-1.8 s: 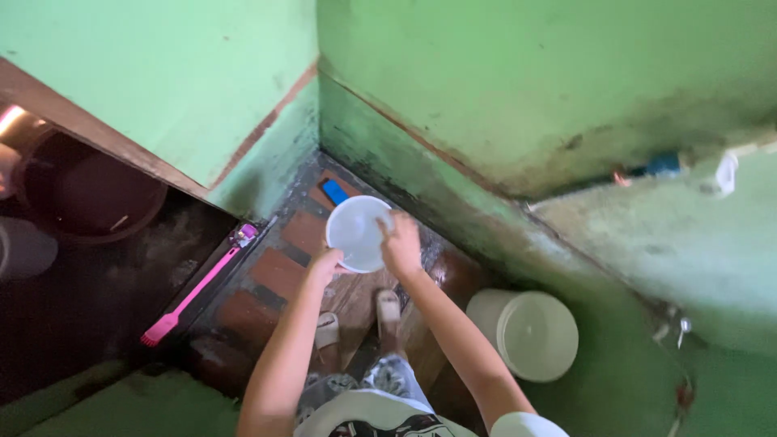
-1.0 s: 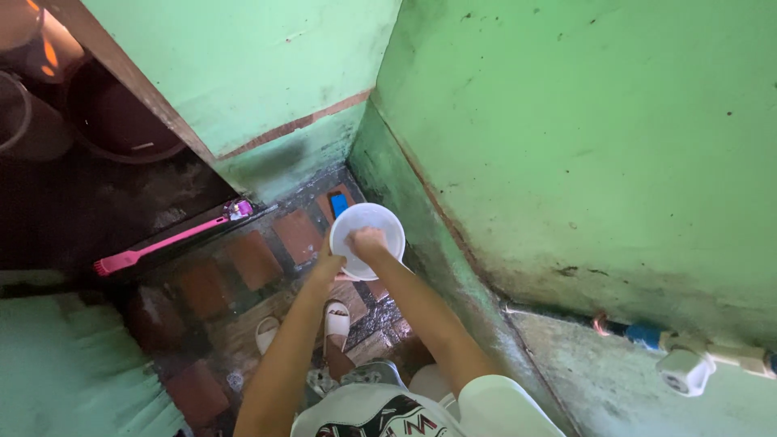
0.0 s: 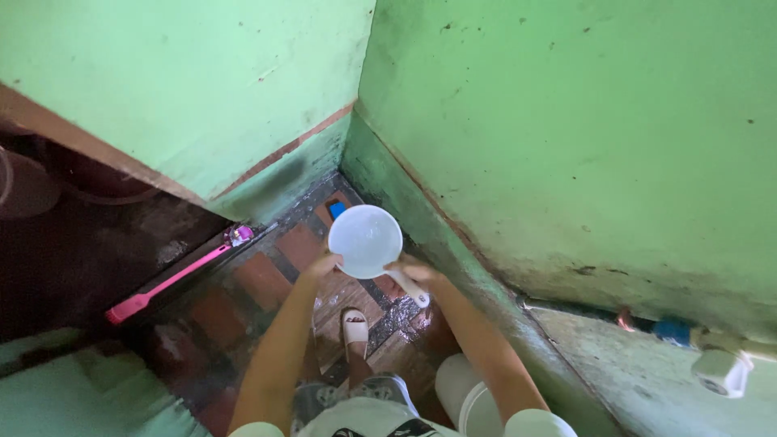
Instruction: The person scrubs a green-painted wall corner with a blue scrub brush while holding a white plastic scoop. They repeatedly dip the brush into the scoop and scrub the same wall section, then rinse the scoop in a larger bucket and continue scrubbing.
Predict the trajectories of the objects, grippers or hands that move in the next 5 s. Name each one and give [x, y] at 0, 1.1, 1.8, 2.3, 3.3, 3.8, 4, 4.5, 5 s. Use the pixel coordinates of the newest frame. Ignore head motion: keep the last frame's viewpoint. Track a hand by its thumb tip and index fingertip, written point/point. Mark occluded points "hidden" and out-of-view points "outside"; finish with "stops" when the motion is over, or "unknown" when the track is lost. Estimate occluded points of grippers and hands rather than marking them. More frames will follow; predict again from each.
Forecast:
white plastic scoop: [365, 242] [383, 232] [377, 210] [322, 198] [296, 219] [326, 242] [285, 211] [376, 246] [329, 205]
left hand: [345, 259]/[338, 224] [302, 198]/[302, 201] [304, 203]/[303, 204] [283, 182]/[286, 185] [242, 197]/[242, 194] [250, 228]/[251, 235] [260, 197]/[260, 200] [244, 201]/[247, 204] [278, 206]/[279, 209]
right hand: [381, 264]/[382, 261] [382, 241]/[386, 244] [378, 233]/[380, 233] [323, 221]/[324, 221] [303, 248]/[308, 247] [310, 269]/[318, 256] [285, 246]/[290, 234] [368, 271]/[388, 250] [322, 241]/[357, 214]

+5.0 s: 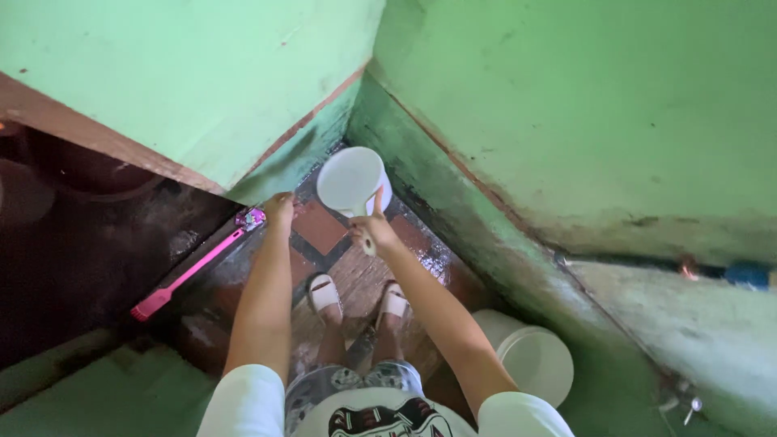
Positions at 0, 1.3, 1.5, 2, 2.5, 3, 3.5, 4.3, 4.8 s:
white plastic scoop: [353, 183] [490, 310] [514, 326] [545, 383] [505, 370] [526, 366] [503, 348] [430, 295] [387, 235]
left hand: [295, 188]/[295, 191] [491, 274]/[474, 270] [499, 287]/[481, 284] [521, 332]/[509, 327] [507, 338]/[505, 337] [518, 355]/[508, 339] [488, 360]/[480, 337] [420, 310]/[404, 290] [382, 253]/[372, 249]
right hand: [352, 222]/[383, 190] [491, 347]/[489, 348] [508, 368]/[517, 343] [541, 395]/[551, 401] [493, 376]/[511, 371] [529, 388]/[529, 385] [501, 352]/[503, 345] [428, 281]/[421, 282] [422, 179]/[416, 168]

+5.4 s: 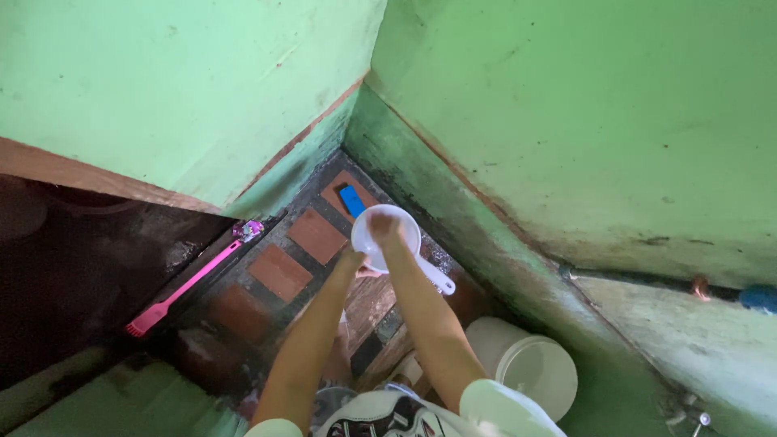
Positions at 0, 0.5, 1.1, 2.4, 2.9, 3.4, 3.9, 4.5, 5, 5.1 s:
white plastic scoop: [386, 238] [378, 212] [363, 200] [348, 217] [347, 238] [326, 176] [328, 212] [397, 183] [370, 269] [369, 259]
left hand: [370, 261]/[362, 248] [367, 237]/[354, 219] [328, 184]/[323, 186] [286, 185]/[290, 191] [341, 272]/[343, 269] [365, 195]/[362, 202] [325, 237]/[331, 238] [381, 190]/[385, 176] [327, 224]/[323, 218] [324, 225]/[320, 219]
right hand: [398, 211]/[383, 214] [390, 225]/[406, 228] [353, 235]/[362, 227] [356, 251]/[357, 243] [365, 255]/[363, 260] [360, 154]/[357, 161] [365, 200]/[364, 207] [406, 198]/[409, 212] [382, 278]/[390, 279] [385, 267]/[389, 269]

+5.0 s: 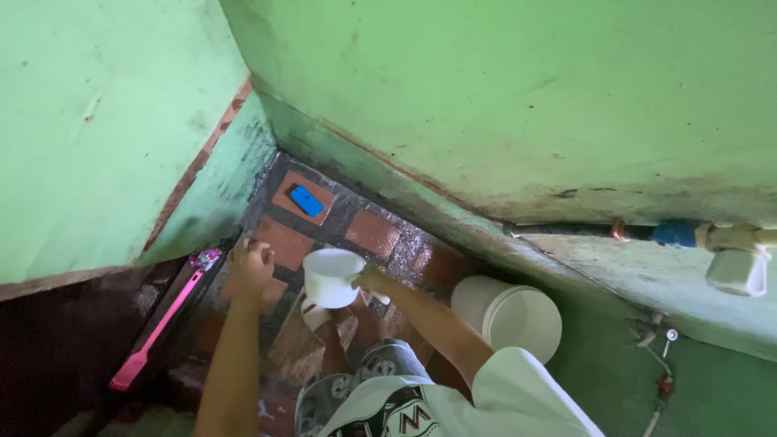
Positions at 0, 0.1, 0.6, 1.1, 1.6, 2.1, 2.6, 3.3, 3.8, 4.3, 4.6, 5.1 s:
white plastic scoop: [333, 278] [326, 271] [339, 212] [431, 270] [520, 342] [520, 343] [506, 326] [535, 343] [502, 340] [431, 318] [369, 265] [369, 270]
left hand: [271, 248]/[266, 243] [269, 249]/[263, 245] [272, 262]/[271, 263] [339, 255]/[344, 254] [487, 299]/[489, 293] [513, 318]/[516, 309] [487, 302]/[490, 292] [516, 333]/[522, 331] [463, 311]/[462, 310] [378, 292]/[369, 279] [347, 287]/[337, 276] [342, 288]/[339, 273]
right hand: [347, 284]/[356, 282] [344, 275]/[349, 275] [349, 229]/[358, 231] [428, 297]/[437, 302] [512, 358]/[506, 370] [510, 356]/[518, 358] [492, 341]/[496, 339] [531, 377]/[532, 383] [524, 387]/[525, 382] [457, 355]/[462, 357] [410, 306]/[420, 296] [344, 253]/[346, 255]

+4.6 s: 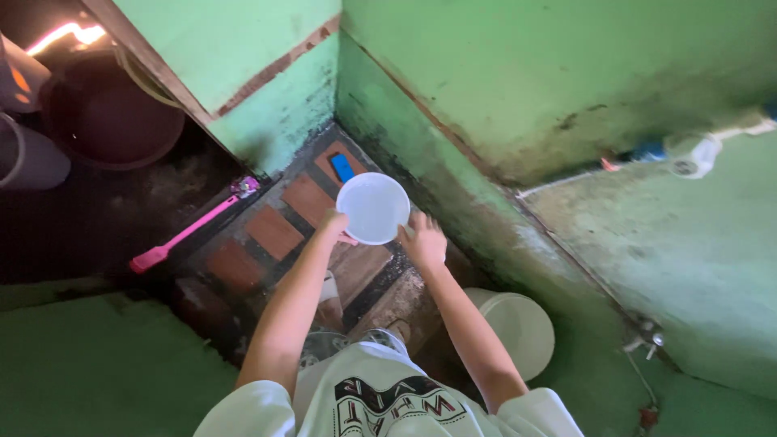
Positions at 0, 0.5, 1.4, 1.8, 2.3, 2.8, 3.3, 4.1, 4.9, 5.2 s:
white plastic scoop: [373, 209] [371, 209] [366, 197] [360, 185] [364, 175] [325, 171] [327, 163] [289, 197] [299, 182] [299, 190]
left hand: [348, 219]/[342, 213] [343, 215]/[345, 207] [350, 214]/[349, 205] [344, 199]/[336, 196] [349, 195]/[347, 189] [295, 172]/[298, 180] [270, 149]/[273, 170] [306, 210]/[311, 221] [312, 202]/[312, 204] [309, 205]/[310, 206]
right hand: [397, 229]/[408, 223] [354, 195]/[355, 199] [375, 193]/[371, 195] [373, 85]/[367, 83] [388, 180]/[392, 192] [332, 199]/[333, 200] [341, 183]/[348, 188] [292, 227]/[303, 227] [323, 178]/[319, 175] [322, 177]/[325, 169]

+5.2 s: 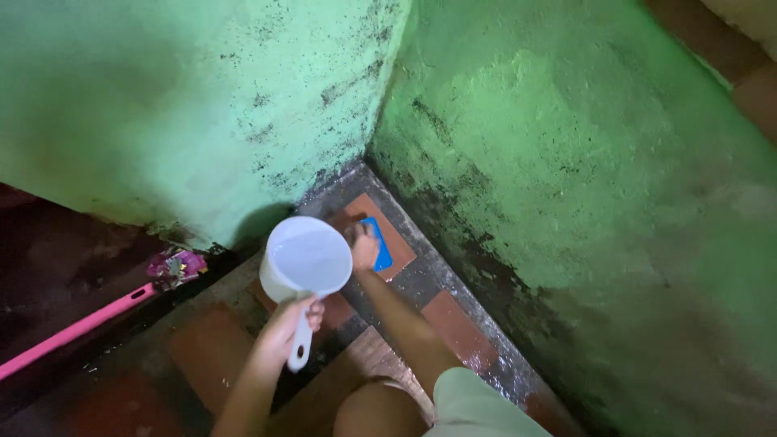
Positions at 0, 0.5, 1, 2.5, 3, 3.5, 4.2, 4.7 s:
white plastic scoop: [306, 261] [272, 270] [262, 276] [229, 292] [232, 297] [217, 310] [196, 335] [209, 317]
blue scrub brush: [375, 244] [341, 180] [281, 176] [211, 224] [31, 214] [32, 224] [153, 192] [215, 215]
left hand: [321, 294]/[322, 296] [283, 300]/[297, 306] [270, 316]/[290, 317] [231, 321]/[265, 331] [232, 325]/[263, 335] [222, 342]/[257, 344] [201, 370]/[238, 371] [205, 355]/[248, 354]
right hand: [348, 237]/[354, 224] [327, 196]/[347, 171] [303, 175]/[277, 177] [245, 208]/[215, 226] [131, 209]/[108, 194] [135, 200]/[92, 200] [178, 191]/[223, 190] [238, 206]/[219, 218]

